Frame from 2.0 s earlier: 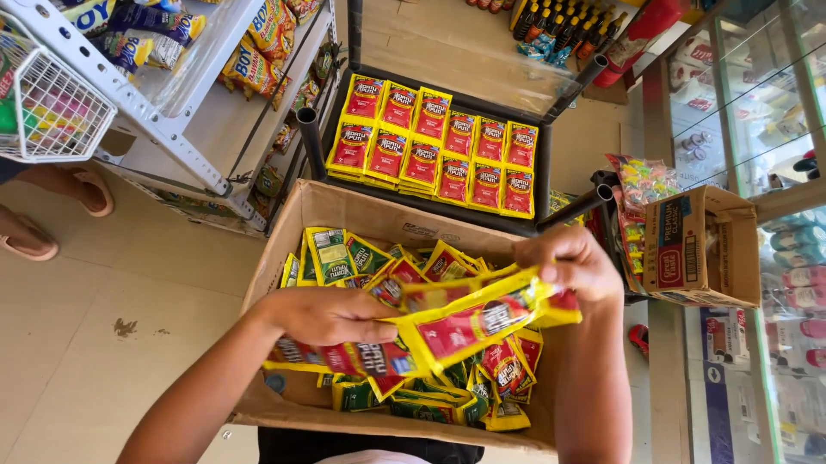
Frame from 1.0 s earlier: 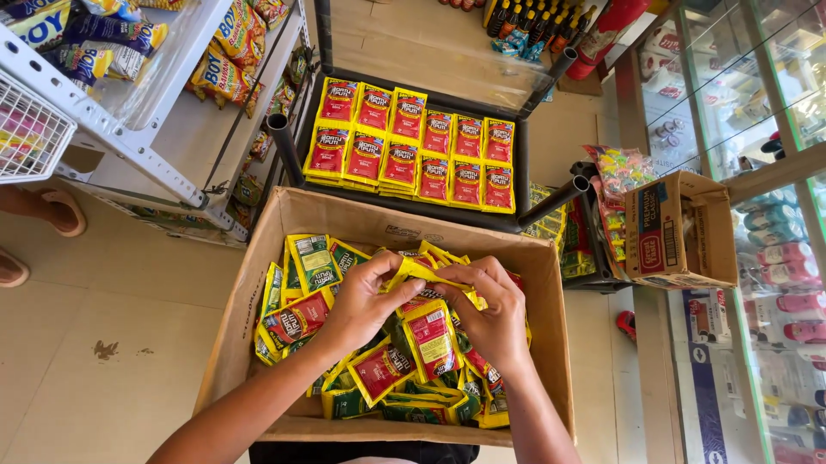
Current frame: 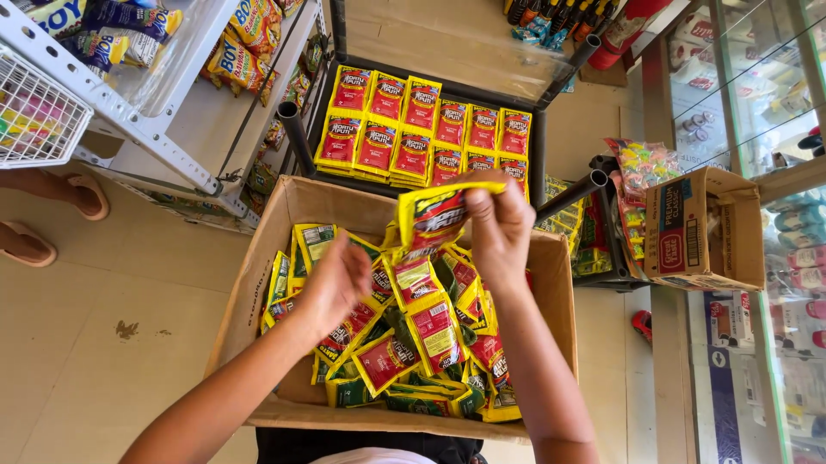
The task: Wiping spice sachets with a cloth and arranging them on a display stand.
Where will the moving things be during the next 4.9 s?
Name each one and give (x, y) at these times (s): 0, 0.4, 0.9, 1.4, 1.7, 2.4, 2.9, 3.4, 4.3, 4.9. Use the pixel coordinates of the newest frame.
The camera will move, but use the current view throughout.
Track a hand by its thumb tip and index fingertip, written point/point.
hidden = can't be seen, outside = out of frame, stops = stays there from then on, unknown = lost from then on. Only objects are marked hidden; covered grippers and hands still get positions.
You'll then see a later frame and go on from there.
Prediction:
red and yellow sachet strip: (432, 232) (543, 287) (566, 368) (522, 344) (486, 325) (426, 251) (405, 251) (418, 254) (425, 253) (428, 262)
left hand: (340, 236)/(367, 256) (399, 281)/(420, 321) (437, 291)/(423, 287) (396, 243)/(364, 194) (383, 226)/(354, 174) (431, 278)/(375, 196) (409, 241)/(411, 216) (373, 233)/(410, 212) (421, 274)/(418, 205) (435, 272)/(423, 237)
right hand: (475, 190)/(460, 186) (659, 250)/(636, 227) outside outside (658, 301)/(638, 285) (446, 222)/(433, 223) (423, 235)/(419, 230) (441, 232)/(437, 233) (444, 229)/(439, 228) (444, 208)/(441, 219)

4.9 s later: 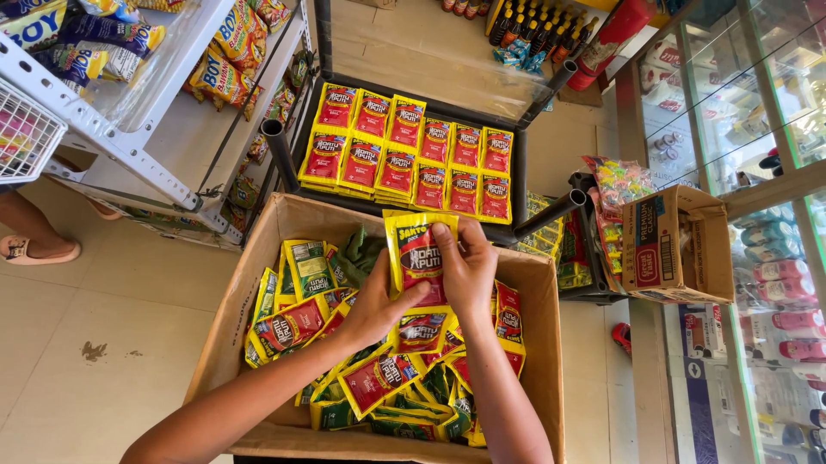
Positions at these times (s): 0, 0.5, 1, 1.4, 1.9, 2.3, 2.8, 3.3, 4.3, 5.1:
red and yellow sachet strip: (422, 277) (422, 243) (424, 177) (455, 119) (467, 107) (452, 108) (446, 108) (443, 125) (443, 126) (446, 116)
left hand: (430, 288)/(417, 252) (404, 224)/(403, 216) (405, 154)/(383, 154) (442, 122)/(421, 118) (447, 119)/(428, 101) (432, 120)/(416, 100) (423, 121)/(428, 91) (429, 129)/(433, 106) (403, 126)/(416, 119) (428, 128)/(428, 113)
right hand: (439, 224)/(436, 234) (471, 213)/(424, 209) (399, 258)/(408, 225) (438, 195)/(444, 189) (426, 181)/(443, 175) (425, 184)/(439, 180) (422, 187)/(438, 179) (424, 198)/(443, 184) (417, 210)/(441, 184) (417, 207)/(445, 176)

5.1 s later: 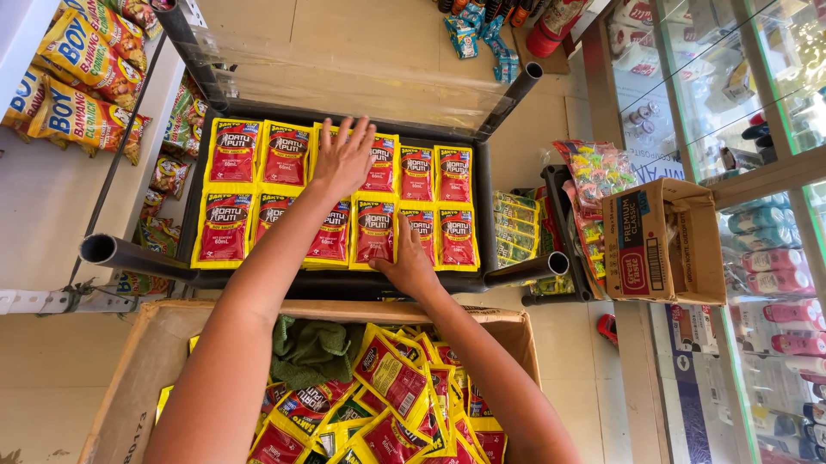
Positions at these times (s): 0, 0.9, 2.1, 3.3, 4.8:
red and yellow sachet strip: (376, 197) (374, 203) (324, 277) stops
green cloth: (314, 351) (314, 351) (339, 294) (399, 397) outside
red and yellow sachet strip: hidden hidden (334, 367) (330, 387) outside
left hand: (374, 155)/(372, 134) (387, 186)/(395, 161) (317, 388)/(312, 348) (308, 432)/(305, 413) outside/(276, 393)
right hand: (371, 262)/(402, 216) (372, 272)/(393, 220) (358, 340)/(346, 327) (361, 406)/(355, 388) outside

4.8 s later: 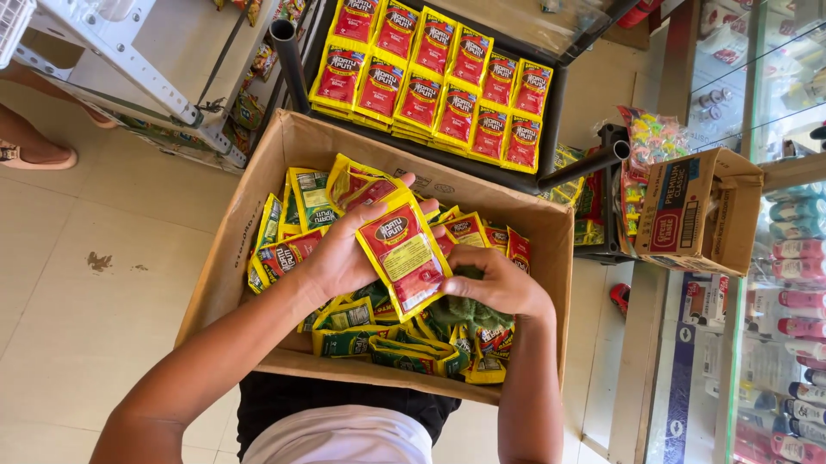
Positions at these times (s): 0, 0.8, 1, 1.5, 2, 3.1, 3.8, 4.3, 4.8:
green cloth: (467, 307) (457, 279) (462, 250) (391, 222) (436, 219) (463, 234) (471, 222) (396, 237) (404, 239)
red and yellow sachet strip: (400, 249) (427, 242) (397, 234) (367, 217) (393, 215) (401, 225) (426, 265) (444, 233) (445, 233)
left hand: (384, 203)/(409, 174) (442, 268)/(453, 211) (405, 194)/(412, 209) (373, 191)/(411, 203) (365, 188)/(418, 187) (360, 190)/(408, 186) (405, 219)/(445, 223) (381, 204)/(425, 213) (375, 210)/(424, 217)
right hand: (442, 277)/(443, 283) (461, 219)/(452, 230) (502, 193)/(492, 192) (388, 227)/(397, 195) (434, 218)/(443, 203) (471, 199)/(449, 210) (473, 199)/(473, 203) (392, 256)/(388, 224) (394, 241)/(395, 234)

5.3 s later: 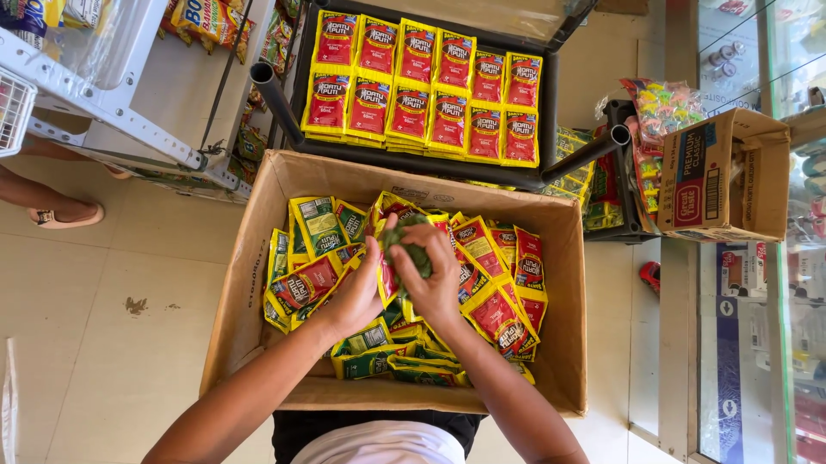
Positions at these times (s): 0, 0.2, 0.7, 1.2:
green cloth: (412, 250) (412, 253) (402, 259) (386, 261)
red and yellow sachet strip: (391, 268) (388, 267) (426, 240) (404, 231)
left hand: (369, 234)/(398, 209) (372, 235)/(400, 205) (374, 241)/(386, 208) (340, 218)/(359, 204)
right hand: (395, 247)/(400, 242) (399, 244)/(403, 241) (386, 252)/(389, 244) (363, 279)/(358, 270)

